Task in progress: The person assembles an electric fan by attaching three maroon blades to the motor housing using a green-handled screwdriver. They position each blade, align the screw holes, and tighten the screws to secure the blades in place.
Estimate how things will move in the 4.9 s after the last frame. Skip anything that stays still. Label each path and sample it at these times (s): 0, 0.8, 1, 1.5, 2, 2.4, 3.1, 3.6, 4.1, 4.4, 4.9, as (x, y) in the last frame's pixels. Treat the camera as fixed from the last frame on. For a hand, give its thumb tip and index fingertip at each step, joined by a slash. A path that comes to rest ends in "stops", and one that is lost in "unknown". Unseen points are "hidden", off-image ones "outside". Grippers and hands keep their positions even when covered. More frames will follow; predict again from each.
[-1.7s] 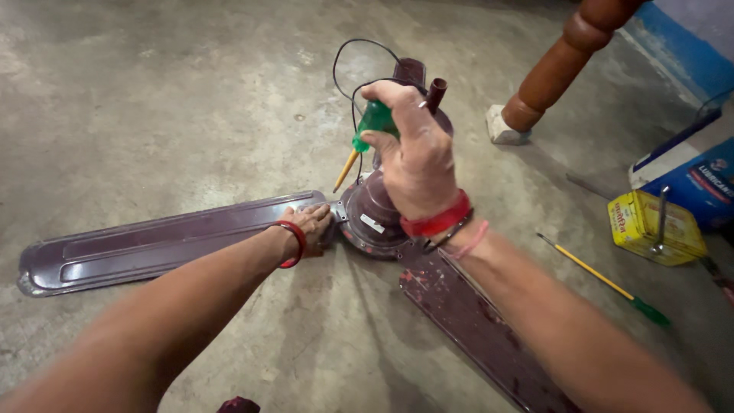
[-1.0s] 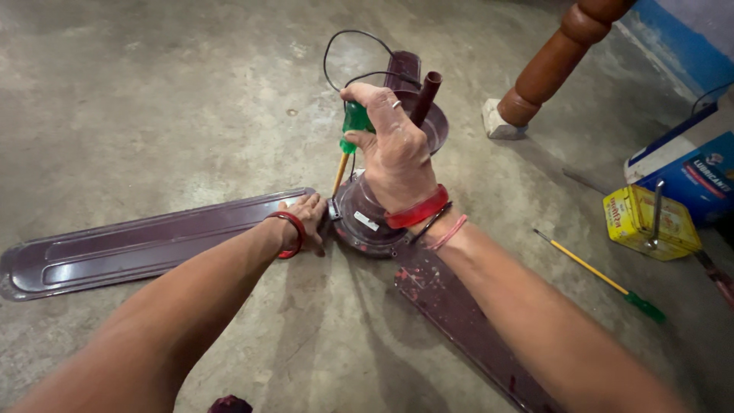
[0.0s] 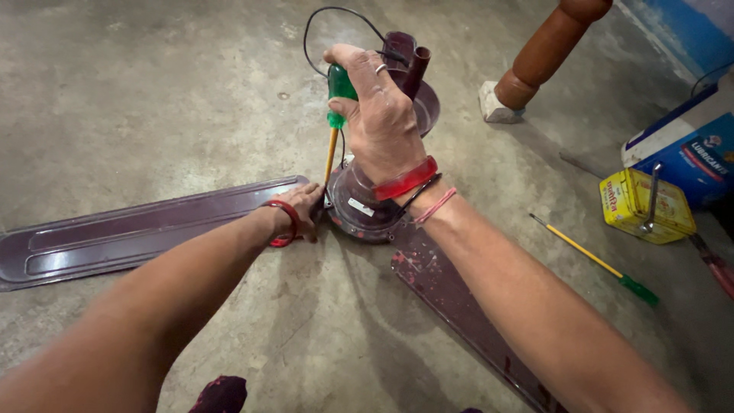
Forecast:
left hand: (313, 240)/(322, 185) (320, 203)/(316, 193) (318, 210)/(316, 194) (321, 213)/(317, 193) (322, 206)/(321, 194) (316, 209)/(323, 187) (317, 226)/(322, 192) stops
right hand: (336, 103)/(330, 53) (329, 104)/(324, 55) (332, 102)/(326, 51) (334, 103)/(332, 54) (330, 81)/(317, 37) (331, 69)/(311, 28) (315, 77)/(313, 57) (317, 75)/(330, 49) (313, 80)/(332, 51) (326, 80)/(316, 59) (328, 91)/(306, 74)

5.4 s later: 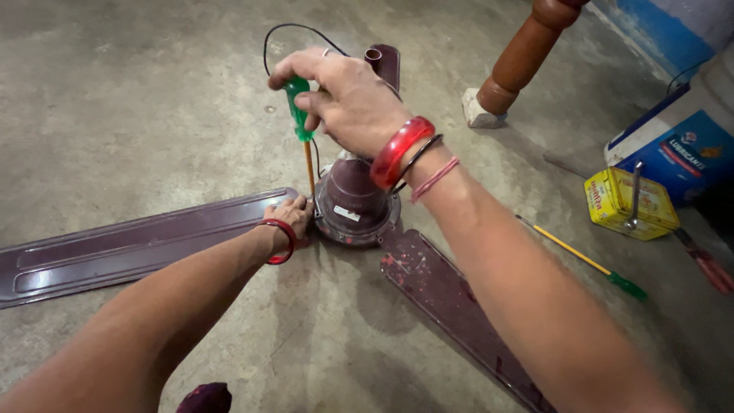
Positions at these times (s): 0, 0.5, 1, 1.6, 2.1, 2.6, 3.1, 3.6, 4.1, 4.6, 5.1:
right hand: (302, 104)/(285, 86) (308, 104)/(296, 84) (301, 108)/(294, 93) (306, 115)/(297, 94) (304, 120)/(308, 98) (302, 112)/(311, 83) (300, 105)/(324, 70) (297, 102)/(304, 73) (298, 114)/(294, 89) (294, 136)/(288, 107) (295, 127)/(301, 101)

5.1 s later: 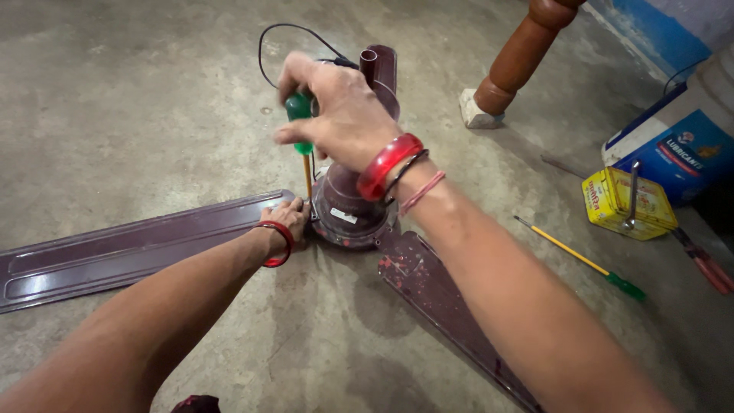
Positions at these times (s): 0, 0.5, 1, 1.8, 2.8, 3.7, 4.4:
green-handled screwdriver with yellow shaft: (305, 154) (304, 149) (304, 151) (505, 113) (419, 199) stops
left hand: (304, 243)/(307, 207) (303, 245)/(307, 210) (302, 244)/(307, 208) (311, 236)/(304, 210) (294, 170)/(301, 167) (309, 160)/(313, 161) (304, 162)/(306, 162)
right hand: (289, 130)/(295, 102) (288, 128)/(300, 95) (273, 124)/(294, 90) (532, 8)/(531, 14) (427, 188)/(431, 183) (383, 158)/(376, 159) (387, 161)/(389, 160)

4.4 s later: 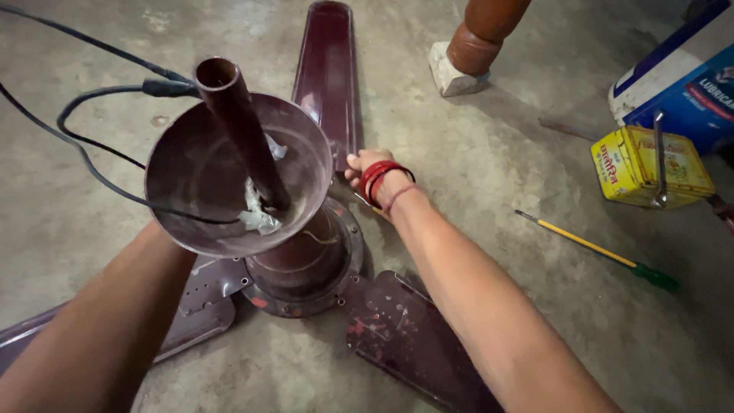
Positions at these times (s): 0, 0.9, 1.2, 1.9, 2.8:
left hand: (243, 172)/(248, 169) (193, 173)/(163, 138) (160, 192)/(29, 111) (204, 171)/(44, 44) (248, 171)/(124, 41)
right hand: (350, 156)/(353, 151) (354, 171)/(372, 134) (338, 188)/(385, 100) (317, 156)/(368, 36) (297, 161)/(337, 38)

